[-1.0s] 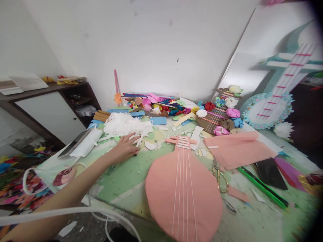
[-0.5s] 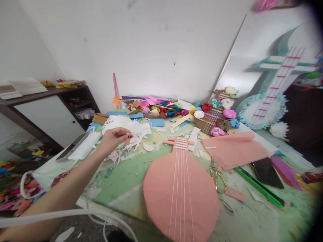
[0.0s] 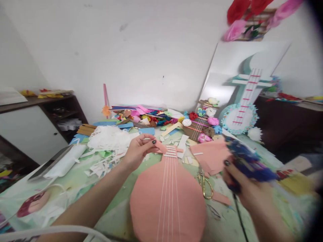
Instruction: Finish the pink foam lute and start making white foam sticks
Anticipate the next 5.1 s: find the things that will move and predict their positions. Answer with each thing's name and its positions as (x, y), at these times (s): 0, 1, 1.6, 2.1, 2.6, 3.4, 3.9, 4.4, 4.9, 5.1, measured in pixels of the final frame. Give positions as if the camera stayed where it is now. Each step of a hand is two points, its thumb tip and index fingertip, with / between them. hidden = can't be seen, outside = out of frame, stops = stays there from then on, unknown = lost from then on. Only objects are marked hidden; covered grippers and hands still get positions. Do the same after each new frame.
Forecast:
small pink foam strip: (159, 146) (190, 160) (186, 165) (186, 162) (186, 162) (187, 166) (189, 163) (181, 152) (177, 148) (176, 148)
blue hot glue gun: (246, 165) (209, 160) (209, 161) (208, 160) (208, 160) (210, 161) (211, 163) (215, 160) (205, 163) (205, 163)
left hand: (157, 141)/(154, 139) (185, 160)/(191, 160) (189, 161)/(188, 165) (189, 163)/(185, 165) (189, 162)/(185, 165) (181, 148)/(177, 154) (192, 163)/(190, 170) (180, 152)/(181, 152) (176, 149)/(178, 150) (176, 150)/(176, 150)
right hand: (227, 164)/(229, 163) (191, 162)/(198, 164) (194, 162)/(197, 161) (195, 161)/(199, 161) (195, 161)/(199, 161) (195, 165)/(201, 162) (195, 163)/(199, 163) (204, 160)/(203, 160) (194, 167)/(195, 164) (194, 168)/(194, 164)

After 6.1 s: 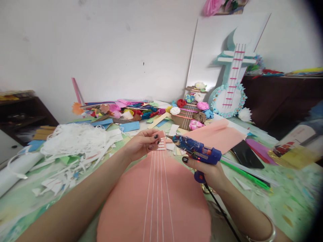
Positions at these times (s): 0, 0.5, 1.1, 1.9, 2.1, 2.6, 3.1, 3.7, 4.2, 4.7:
small pink foam strip: (159, 135) (162, 139) (159, 135) (160, 140) (161, 140) (161, 140) (163, 142) (155, 127) (156, 128) (168, 135)
blue hot glue gun: (198, 151) (199, 151) (198, 150) (198, 151) (198, 151) (199, 151) (199, 152) (205, 144) (245, 167) (307, 202)
left hand: (161, 137)/(161, 137) (163, 141)/(163, 142) (160, 138)/(159, 139) (162, 142)/(158, 145) (162, 141)/(160, 145) (162, 141)/(160, 145) (164, 143)/(162, 147) (154, 129)/(154, 130) (160, 132)/(159, 130) (170, 142)/(169, 140)
right hand: (184, 158)/(184, 154) (184, 157)/(184, 153) (184, 157)/(186, 155) (185, 158)/(187, 155) (185, 158)/(187, 156) (185, 158)/(187, 157) (185, 160)/(188, 159) (199, 148)/(205, 149) unknown

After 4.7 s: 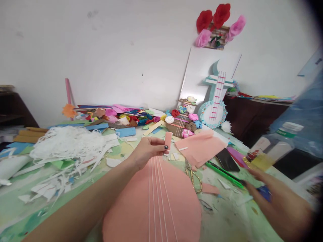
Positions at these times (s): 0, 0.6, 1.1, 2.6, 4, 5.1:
pink foam lute: (156, 200) (156, 200) (156, 196) (162, 145) stops
small pink foam strip: (168, 142) (176, 145) (176, 146) (188, 101) stops
left hand: (169, 147)/(167, 146) (157, 154)/(160, 154) (151, 158)/(146, 163) (153, 118)/(144, 121) stops
right hand: (243, 179)/(243, 170) (177, 146)/(174, 146) (179, 147)/(180, 147) (191, 95)/(188, 101) (190, 95)/(188, 101) (189, 98)/(187, 102)

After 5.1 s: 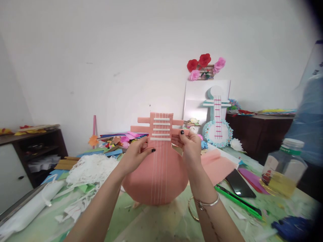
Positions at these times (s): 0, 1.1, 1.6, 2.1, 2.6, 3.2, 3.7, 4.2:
left hand: (155, 147)/(147, 150) (154, 148)/(148, 149) (155, 148)/(147, 150) (154, 148)/(147, 149) (154, 148)/(148, 150) (153, 148)/(144, 150) (154, 148)/(146, 150) (154, 148)/(154, 148)
right hand: (179, 129)/(178, 132) (179, 129)/(179, 133) (179, 129)/(178, 132) (178, 129)/(177, 131) (173, 132)/(176, 132) stops

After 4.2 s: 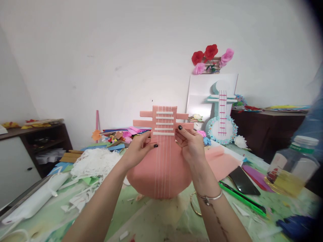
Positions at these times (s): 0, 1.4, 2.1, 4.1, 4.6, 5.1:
left hand: (157, 143)/(157, 142) (156, 139)/(154, 144) (155, 138)/(154, 144) (152, 136)/(153, 139) (152, 137)/(156, 134) (153, 137)/(157, 136)

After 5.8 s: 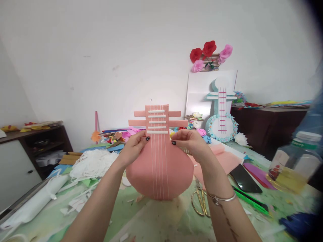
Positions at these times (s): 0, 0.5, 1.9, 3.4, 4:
pink foam lute: (159, 161) (159, 162) (159, 163) (160, 154) (169, 142)
left hand: (152, 136)/(147, 143) (151, 136)/(144, 144) (151, 137)/(147, 144) (144, 143)/(142, 134) (114, 130)/(115, 134)
right hand: (173, 143)/(172, 139) (175, 136)/(175, 130) (194, 123)/(193, 120) (176, 152)/(175, 149) (183, 145)/(183, 143)

